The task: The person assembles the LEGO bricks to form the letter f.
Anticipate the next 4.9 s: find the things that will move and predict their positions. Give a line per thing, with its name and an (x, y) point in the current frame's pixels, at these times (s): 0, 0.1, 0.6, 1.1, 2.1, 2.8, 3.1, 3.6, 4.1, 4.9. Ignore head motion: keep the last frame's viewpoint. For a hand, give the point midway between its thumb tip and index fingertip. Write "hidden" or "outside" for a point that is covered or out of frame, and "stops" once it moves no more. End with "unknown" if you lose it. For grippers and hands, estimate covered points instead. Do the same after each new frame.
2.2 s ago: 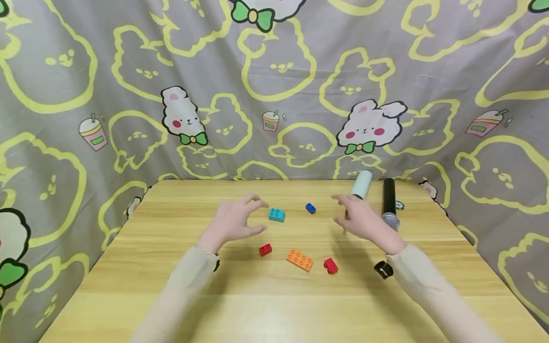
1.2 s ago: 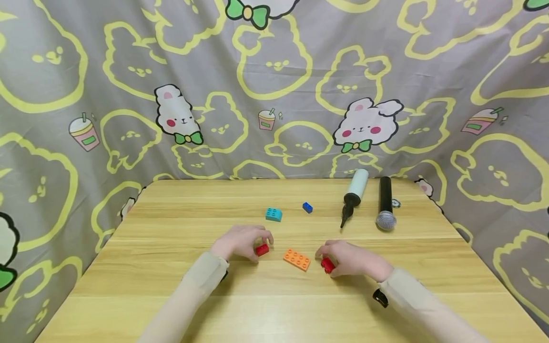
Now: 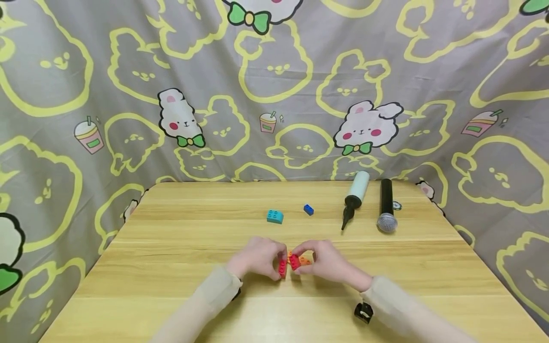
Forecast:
small red LEGO brick: (282, 270) (283, 271) (285, 274) (285, 279) (287, 277) (287, 279) (287, 279) (287, 279) (291, 282) (295, 282)
small red LEGO brick: (294, 261) (291, 264) (286, 267) (286, 270) (288, 267) (289, 270) (289, 271) (288, 271) (292, 274) (296, 273)
flat orange LEGO plate: (303, 261) (303, 261) (303, 261) (303, 261) (303, 261) (303, 261) (303, 261) (303, 261) (297, 261) (288, 255)
left hand: (282, 273) (283, 275) (287, 274) (285, 274) (287, 273) (287, 274) (287, 274) (281, 268) (293, 260) (279, 258)
right hand: (293, 266) (291, 269) (285, 273) (285, 276) (288, 274) (288, 276) (289, 278) (289, 277) (292, 280) (297, 281)

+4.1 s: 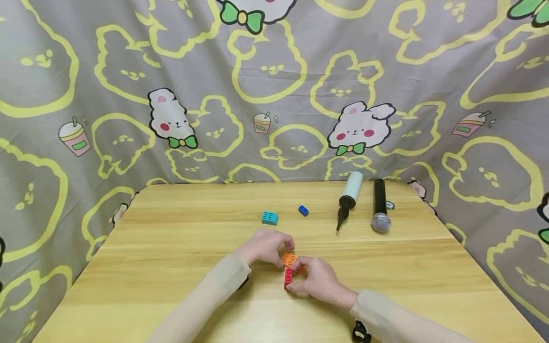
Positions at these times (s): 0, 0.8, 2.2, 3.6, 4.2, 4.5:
flat orange LEGO plate: (293, 263) (284, 258) (296, 273) stops
left hand: (289, 262) (275, 260) (289, 276) stops
right hand: (289, 283) (293, 283) (292, 281) (303, 269) (305, 215) (305, 213)

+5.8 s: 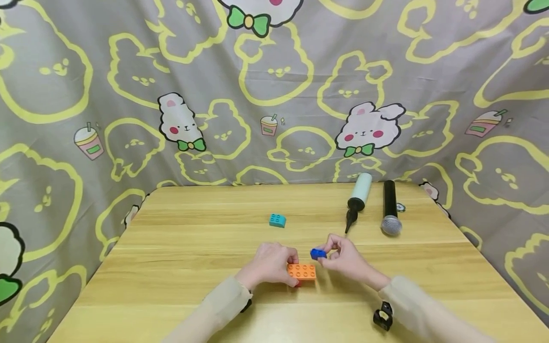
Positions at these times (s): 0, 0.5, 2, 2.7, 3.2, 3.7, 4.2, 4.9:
small dark blue LEGO brick: (318, 254) (304, 263) (299, 266) (299, 267) stops
left hand: (297, 279) (297, 278) (294, 276) (293, 276) (295, 276) (288, 239) (278, 222) (277, 231)
right hand: (324, 260) (301, 268) (296, 275) (311, 272) (311, 276) stops

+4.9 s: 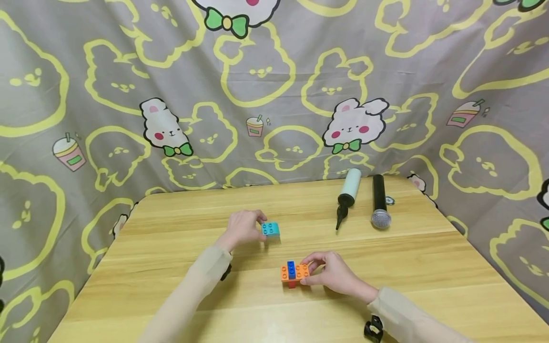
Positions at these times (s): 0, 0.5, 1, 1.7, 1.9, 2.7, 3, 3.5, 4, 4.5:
small red LEGO brick: (292, 286) (289, 285) (289, 286) (288, 289) (288, 288) (288, 288) (288, 288) (288, 289) (289, 278) (291, 260)
small red LEGO brick: (292, 282) (289, 282) (288, 283) (288, 286) (288, 286) (288, 285) (288, 285) (288, 286) (289, 271) (291, 252)
flat orange LEGO plate: (295, 272) (294, 274) (294, 277) (293, 282) (292, 281) (292, 280) (292, 281) (291, 281) (293, 263) (292, 244)
small dark blue LEGO brick: (292, 270) (289, 272) (290, 276) hidden hidden hidden hidden (289, 280) (290, 261) (290, 239)
teal curved LEGO brick: (270, 230) (290, 256) (294, 265) (294, 268) (294, 266) (296, 267) (296, 268) (296, 268) (297, 250) (295, 232)
left hand: (267, 232) (285, 261) (290, 270) (291, 273) (291, 272) (292, 273) (291, 273) (281, 281) (284, 264) (282, 253)
right hand: (302, 276) (301, 277) (300, 278) (300, 280) (300, 280) (300, 282) (299, 281) (301, 282) (300, 264) (301, 247)

